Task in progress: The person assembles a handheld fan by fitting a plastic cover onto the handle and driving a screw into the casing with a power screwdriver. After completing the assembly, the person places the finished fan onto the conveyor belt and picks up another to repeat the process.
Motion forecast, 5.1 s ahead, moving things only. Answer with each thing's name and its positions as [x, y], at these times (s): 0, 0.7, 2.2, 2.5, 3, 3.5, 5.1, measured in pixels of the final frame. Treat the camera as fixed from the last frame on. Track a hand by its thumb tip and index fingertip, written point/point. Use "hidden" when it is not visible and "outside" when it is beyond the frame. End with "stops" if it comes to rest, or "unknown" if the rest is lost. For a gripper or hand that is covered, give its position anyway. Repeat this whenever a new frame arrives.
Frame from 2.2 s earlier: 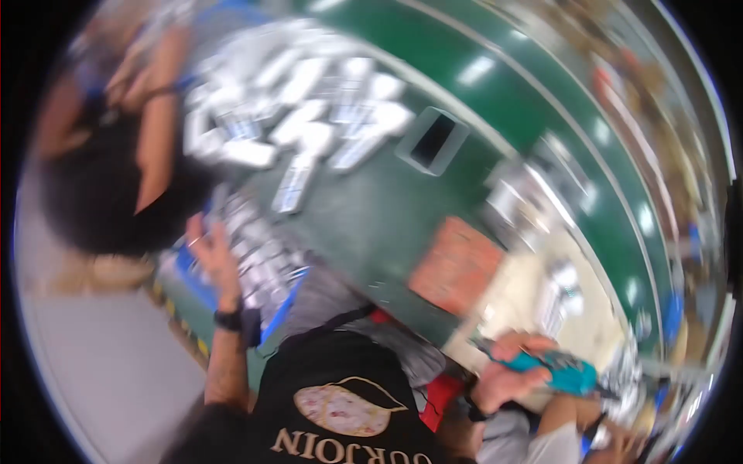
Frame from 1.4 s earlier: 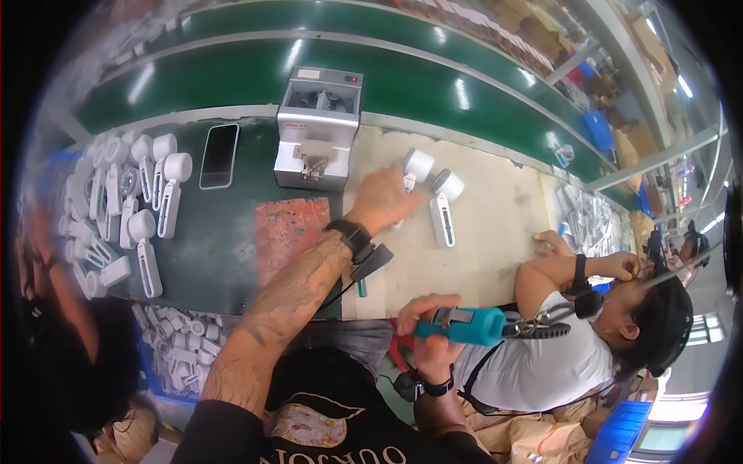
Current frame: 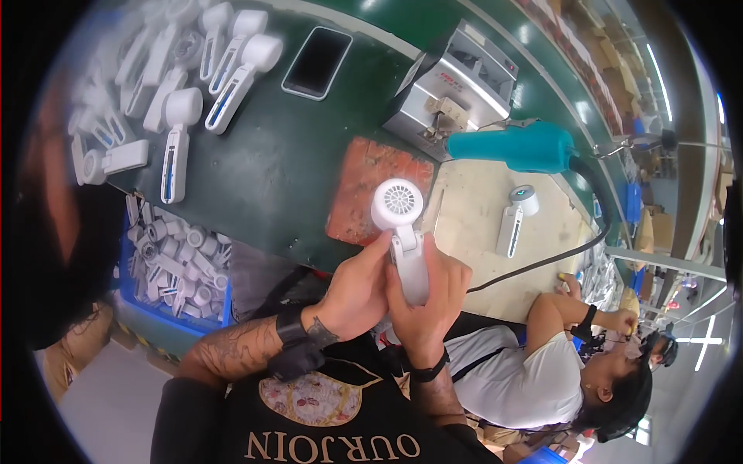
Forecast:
white handheld fan: [403, 232] [400, 235] [391, 226] [392, 228] [389, 226] stops
white plastic handle cover: [411, 267] [422, 300] [429, 293] [400, 287] [408, 280] [420, 286] [423, 275]
left hand: [385, 231]/[416, 232] [385, 232]/[421, 233] [387, 251]/[409, 236] [383, 253]/[402, 236] [392, 269]/[404, 235] [389, 274]/[404, 244] [385, 266]/[400, 244]
right hand: [397, 272]/[431, 238] [406, 281]/[421, 271] [412, 272]/[421, 257] [402, 279]/[402, 259] [416, 272]/[407, 252] [410, 267]/[413, 253] [405, 267]/[412, 253]

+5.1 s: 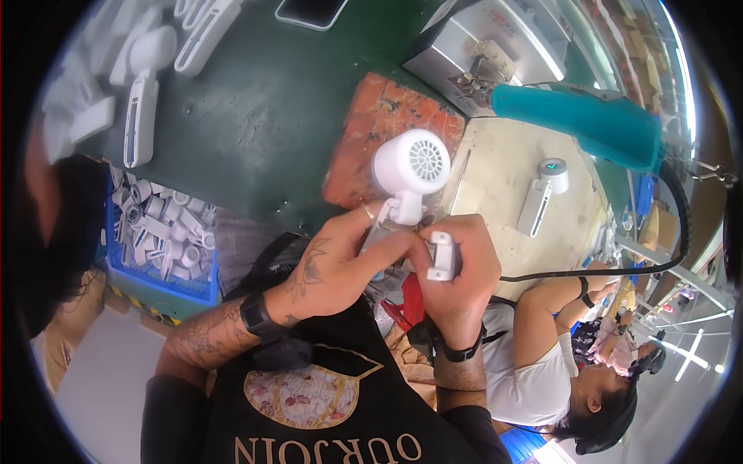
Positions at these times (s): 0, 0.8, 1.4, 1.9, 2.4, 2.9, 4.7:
white handheld fan: [404, 203] [387, 211] [389, 206] [396, 204] [398, 206] [376, 194] [250, 217]
white plastic handle cover: [441, 256] [457, 215] [404, 286] [433, 254] [399, 243] [384, 241] [278, 267]
left hand: [395, 242]/[415, 213] [382, 219]/[403, 222] [383, 220]/[398, 214] [363, 199]/[408, 206] [364, 206]/[406, 211] [392, 221]/[398, 199] [253, 245]/[278, 205]
right hand: [420, 243]/[431, 229] [416, 217]/[438, 179] [397, 265]/[410, 231] [412, 257]/[457, 209] [382, 246]/[434, 204] [370, 248]/[420, 197] unknown

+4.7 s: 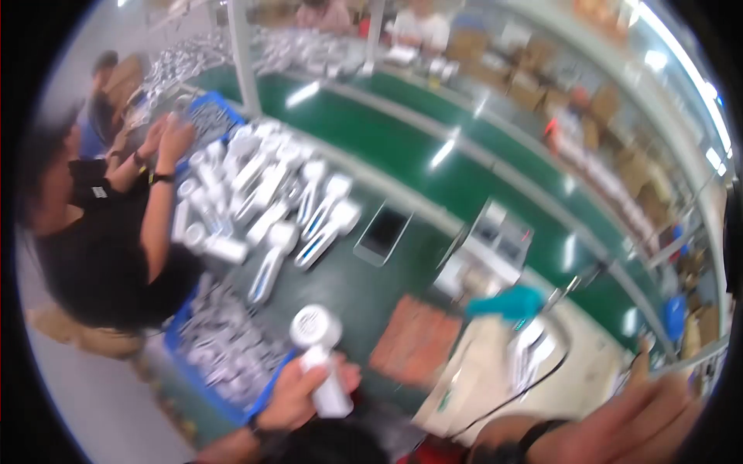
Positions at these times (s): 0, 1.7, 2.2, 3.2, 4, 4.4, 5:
teal power screwdriver: [506, 305] [506, 305] [506, 305] [506, 305] [527, 366] [540, 393] [521, 269]
white handheld fan: [320, 357] [336, 347] [333, 343] [340, 317] [424, 344] [447, 351] [443, 349]
left hand: [320, 369]/[336, 359] [338, 362]/[349, 356] [342, 362]/[352, 355] [346, 339]/[345, 322] [410, 363]/[415, 338] [440, 355]/[439, 333] [437, 357]/[449, 329]

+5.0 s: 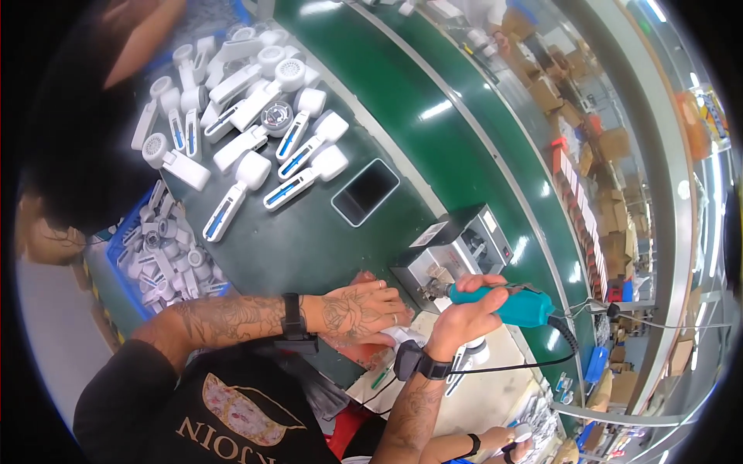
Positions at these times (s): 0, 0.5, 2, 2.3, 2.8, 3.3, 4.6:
teal power screwdriver: [503, 303] [494, 358] [495, 309] [479, 374] [458, 365] [447, 391] [440, 442]
white handheld fan: [397, 338] [402, 344] [400, 337] [399, 338] [392, 332] [389, 360] [287, 138]
left hand: [389, 343]/[408, 319] [390, 346]/[409, 323] [389, 338]/[406, 320] [387, 338]/[408, 320] [384, 338]/[405, 320] [376, 355]/[391, 338] [457, 353]/[453, 334]
right hand: [506, 290]/[484, 277] [493, 354]/[482, 324] [493, 297]/[469, 290] [478, 370]/[464, 341] [453, 364]/[441, 343] [509, 428]/[493, 397] [433, 445]/[431, 413]

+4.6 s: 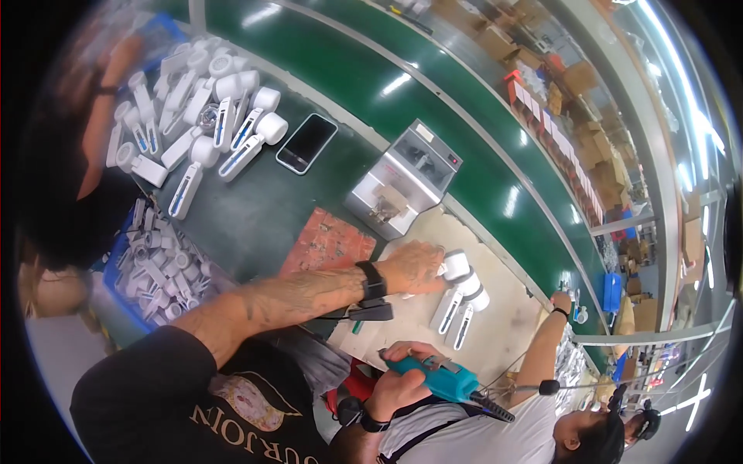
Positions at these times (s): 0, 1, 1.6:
teal power screwdriver: [433, 376] [449, 201] [442, 261]
white handheld fan: [441, 269] [364, 275] [370, 279]
left hand: [440, 282]/[432, 264] [357, 279]/[371, 255] [355, 280]/[369, 254]
right hand: [420, 376]/[417, 345] [443, 183]/[431, 183] [435, 248]/[422, 233]

